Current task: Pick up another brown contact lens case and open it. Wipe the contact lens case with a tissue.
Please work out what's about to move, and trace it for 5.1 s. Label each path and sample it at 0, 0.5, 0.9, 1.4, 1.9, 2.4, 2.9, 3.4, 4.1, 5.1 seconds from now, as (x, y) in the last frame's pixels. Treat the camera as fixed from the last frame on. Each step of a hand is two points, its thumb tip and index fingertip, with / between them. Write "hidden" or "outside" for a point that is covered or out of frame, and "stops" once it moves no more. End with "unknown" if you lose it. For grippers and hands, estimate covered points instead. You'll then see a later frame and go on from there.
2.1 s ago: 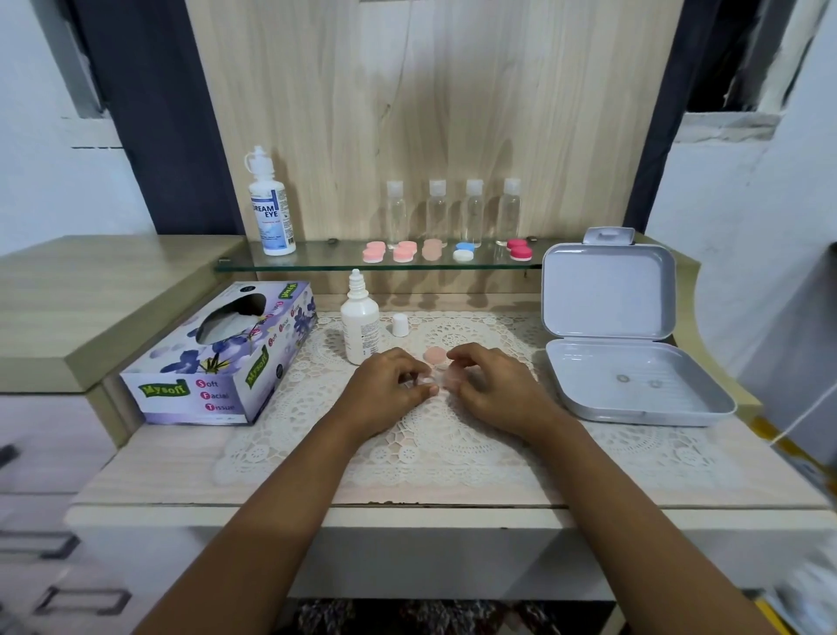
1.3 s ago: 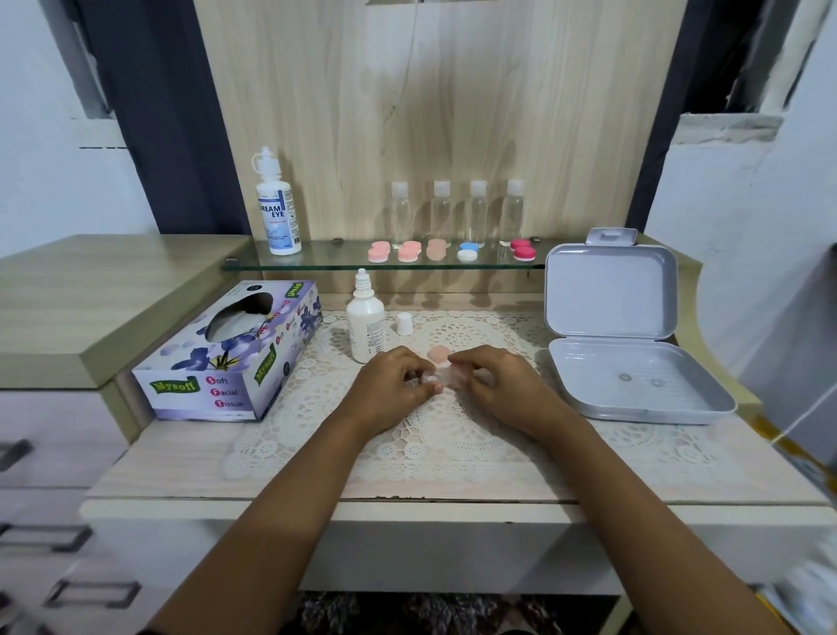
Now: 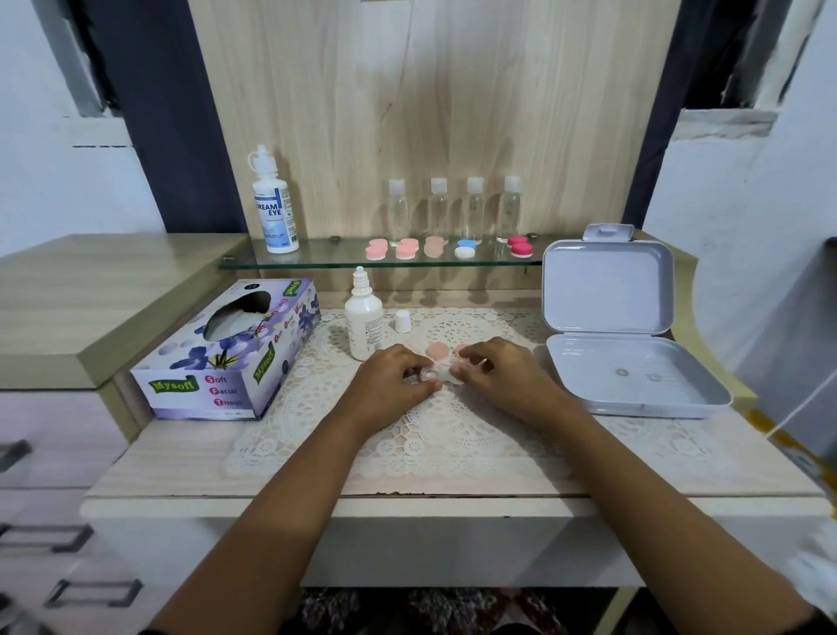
clear contact lens case base: (442, 373) (449, 365) (510, 334) (612, 338) (601, 334) (590, 331) (459, 371) (457, 376) stops
left hand: (441, 378)/(434, 358) (438, 376)/(431, 356) (438, 374)/(434, 354) (439, 374)/(434, 360) (438, 373)/(432, 364) (435, 373)/(426, 370) (435, 374)/(426, 371) (427, 363)/(422, 368) (249, 290)/(264, 289) (241, 328)/(265, 331)
right hand: (452, 361)/(456, 348) (460, 364)/(462, 348) (498, 338)/(507, 319) (618, 348)/(626, 325) (671, 376)/(628, 354) (599, 354)/(587, 326) (472, 365)/(471, 341) (467, 375)/(471, 360) stops

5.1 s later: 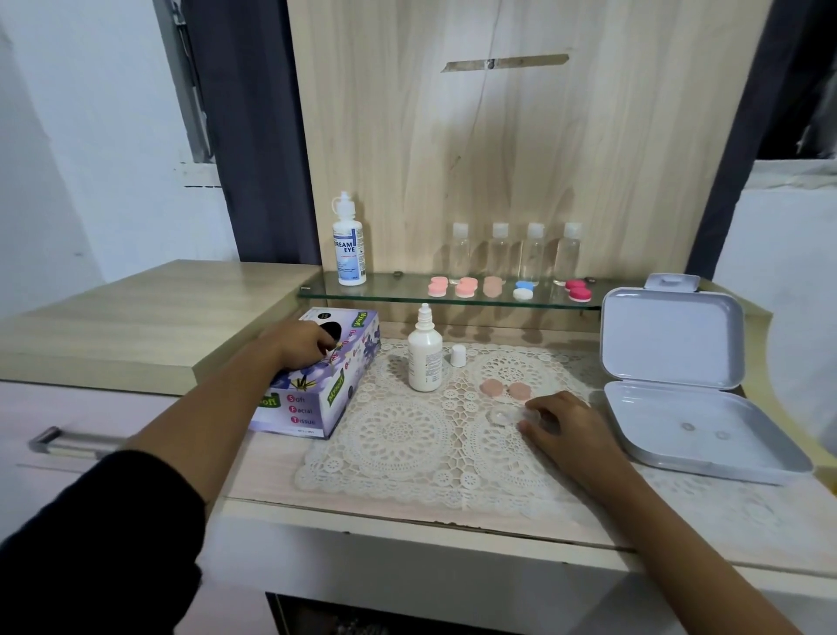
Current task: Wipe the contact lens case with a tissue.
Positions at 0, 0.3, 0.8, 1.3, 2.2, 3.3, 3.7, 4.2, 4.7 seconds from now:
white tissue: hidden hidden (322, 343) (321, 321) (362, 337) (473, 443) stops
left hand: (312, 351)/(332, 355) (313, 351)/(332, 361) (321, 327)/(328, 331) (308, 289)/(317, 296) (379, 274)/(397, 279) (502, 402)/(500, 405) (504, 426)/(508, 418) (503, 422)/(504, 407) (504, 420)/(504, 417)

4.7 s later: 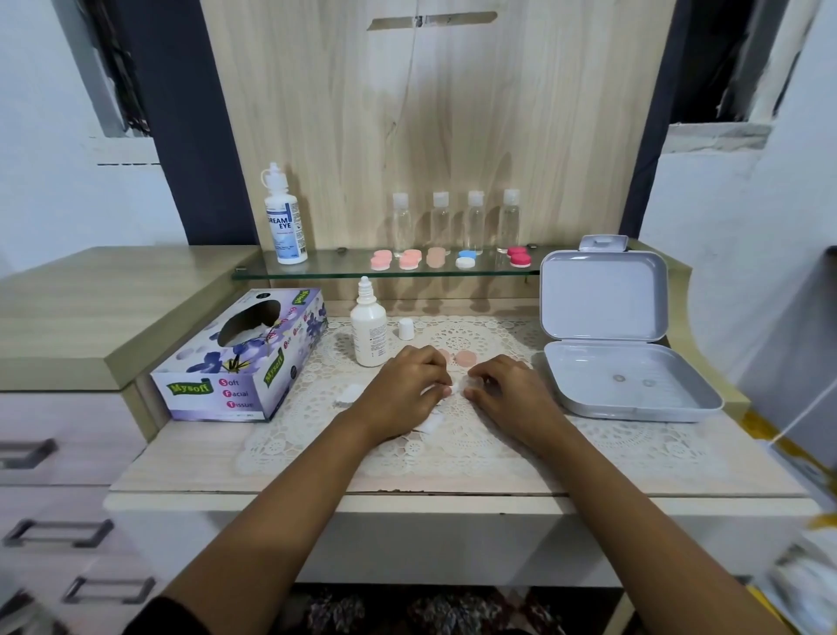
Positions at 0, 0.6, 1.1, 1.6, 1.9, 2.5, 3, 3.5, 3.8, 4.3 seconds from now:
white tissue: (425, 414) (427, 413) (425, 410) (423, 400) (442, 385) (490, 381) (485, 398) (470, 402) stops
left hand: (450, 387)/(450, 385) (447, 388)/(442, 394) (451, 384)/(449, 381) (443, 356)/(442, 352) (445, 339)/(447, 334) (439, 338)/(448, 339) (455, 390)/(449, 374) stops
right hand: (465, 383)/(466, 370) (465, 384)/(468, 373) (463, 384)/(466, 373) (462, 385)/(464, 362) (472, 354)/(468, 343) (508, 343)/(493, 332) (486, 370)/(478, 364) (476, 382)/(469, 384) (484, 382)/(472, 377) (475, 385)/(466, 391)

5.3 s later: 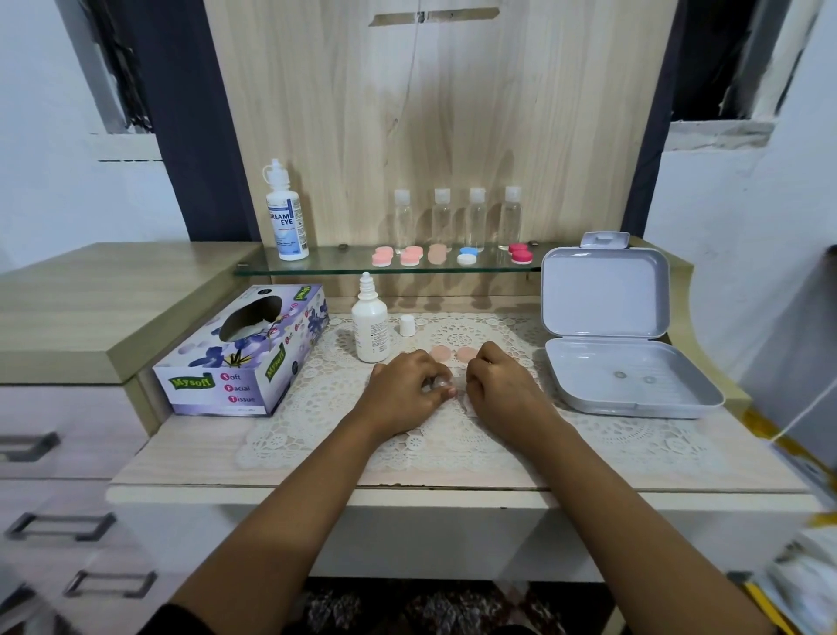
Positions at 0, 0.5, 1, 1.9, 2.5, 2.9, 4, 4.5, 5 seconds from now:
clear contact lens case base: (451, 381) (452, 381) (450, 371) (442, 366) (442, 364) (438, 370) (445, 365) stops
white tissue: (468, 398) (475, 391) (477, 373) (470, 355) (459, 363) (449, 363) (463, 356) (483, 379) (478, 392)
left hand: (456, 384)/(453, 375) (455, 385)/(452, 373) (447, 364)/(453, 363) (453, 379)/(450, 352) (450, 377)/(448, 349) (452, 383)/(451, 355) (450, 378)/(449, 348) (448, 374)/(450, 345) (446, 369)/(443, 348)
right hand: (475, 376)/(479, 387) (485, 364)/(475, 373) (472, 369)/(460, 331) (483, 355)/(476, 342) (469, 369)/(464, 361) (460, 364)/(452, 361) (479, 362)/(470, 352) (471, 350)/(469, 330) (469, 375)/(463, 363)

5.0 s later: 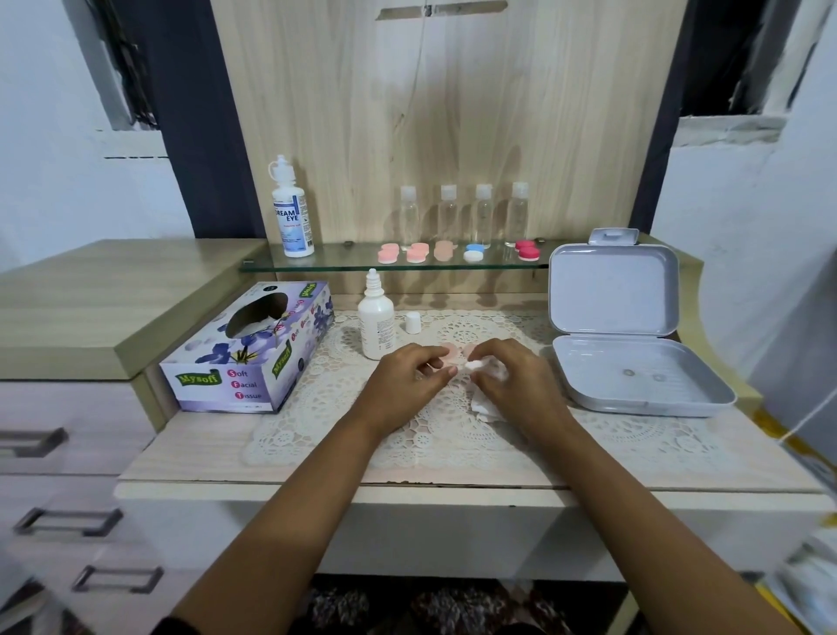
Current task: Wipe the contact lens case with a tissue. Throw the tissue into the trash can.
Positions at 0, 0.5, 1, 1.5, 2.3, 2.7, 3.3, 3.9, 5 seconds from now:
white tissue: (485, 389) (482, 393) (490, 379) (491, 372) (381, 351) (283, 375) (111, 474) (115, 613) outside
left hand: (453, 366)/(450, 345) (445, 373)/(444, 352) (449, 369)/(440, 340) (433, 375)/(433, 348) (355, 488)/(371, 464) (212, 548)/(238, 515) outside outside outside
right hand: (476, 372)/(470, 360) (488, 365)/(478, 353) (496, 386)/(494, 365) (512, 378)/(501, 363) (380, 372)/(367, 354) (244, 402)/(236, 388) (0, 520)/outside outside outside

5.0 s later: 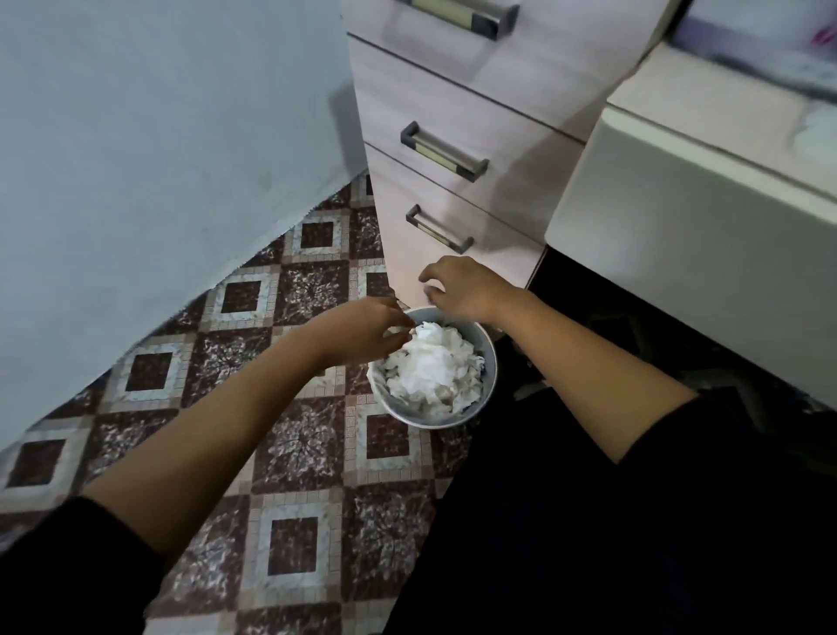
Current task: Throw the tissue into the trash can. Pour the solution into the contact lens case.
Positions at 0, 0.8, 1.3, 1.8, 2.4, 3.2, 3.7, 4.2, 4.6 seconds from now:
left hand: (409, 334)/(414, 323) (480, 130)/(489, 102) outside outside outside outside outside outside outside
right hand: (425, 284)/(420, 274) outside outside outside outside outside outside outside outside

